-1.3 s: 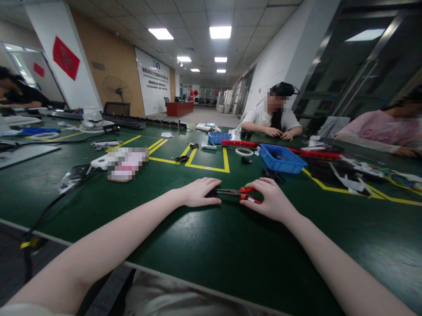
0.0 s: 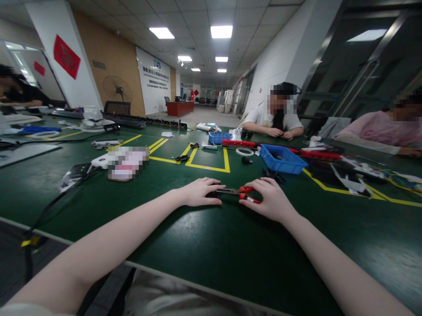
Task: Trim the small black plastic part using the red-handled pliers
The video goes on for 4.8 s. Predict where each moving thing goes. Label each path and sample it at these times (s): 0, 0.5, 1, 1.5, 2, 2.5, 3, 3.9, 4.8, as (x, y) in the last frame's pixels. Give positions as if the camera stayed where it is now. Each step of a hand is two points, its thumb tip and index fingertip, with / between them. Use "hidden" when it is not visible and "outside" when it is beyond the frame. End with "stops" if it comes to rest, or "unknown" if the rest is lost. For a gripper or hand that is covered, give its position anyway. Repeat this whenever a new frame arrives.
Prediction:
small black plastic part: (212, 194) (212, 193) (212, 191) (212, 192) (211, 190) (213, 191) (211, 189) (214, 183) (216, 193)
left hand: (221, 204)/(227, 186) (221, 204)/(224, 182) (221, 203)/(224, 183) (220, 206)/(225, 187) (218, 204)/(221, 191) (219, 202)/(221, 193) (215, 197)/(219, 189) (214, 188)/(215, 187) (218, 196)/(219, 195)
right hand: (241, 200)/(244, 190) (240, 200)/(243, 190) (238, 200)/(243, 189) (239, 201)/(243, 191) (240, 201)/(244, 191) (241, 202)/(243, 192) (244, 202)/(244, 188) (248, 193)/(250, 184) (243, 200)/(244, 189)

